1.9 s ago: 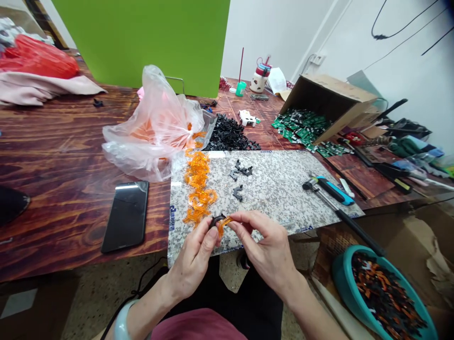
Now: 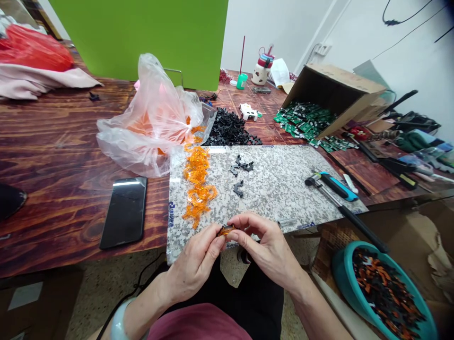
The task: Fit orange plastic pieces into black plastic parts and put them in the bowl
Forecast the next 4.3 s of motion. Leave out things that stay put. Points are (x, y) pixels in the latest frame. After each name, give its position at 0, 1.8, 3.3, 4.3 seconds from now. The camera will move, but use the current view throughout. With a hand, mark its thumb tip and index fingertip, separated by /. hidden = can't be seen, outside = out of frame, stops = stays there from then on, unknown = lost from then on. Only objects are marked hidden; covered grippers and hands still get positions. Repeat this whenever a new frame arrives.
black plastic part: (238, 189) (238, 189) (223, 229) (223, 222)
right hand: (229, 232)/(226, 227) (402, 272)/(405, 271) (237, 217)/(238, 227) (250, 221)/(248, 227)

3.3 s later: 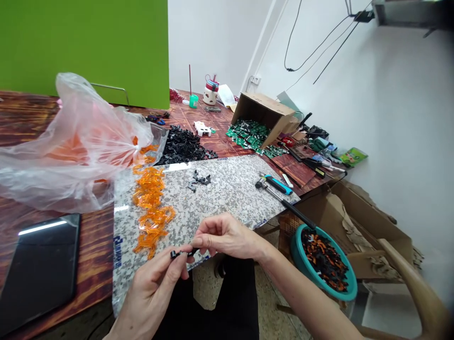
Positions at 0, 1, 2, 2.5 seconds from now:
left hand: (184, 259)/(190, 265) (175, 251)/(190, 261) (179, 257)/(180, 283) (179, 257)/(184, 277)
right hand: (192, 237)/(197, 246) (207, 237)/(207, 243) (191, 267)/(192, 278) (186, 270)/(189, 272)

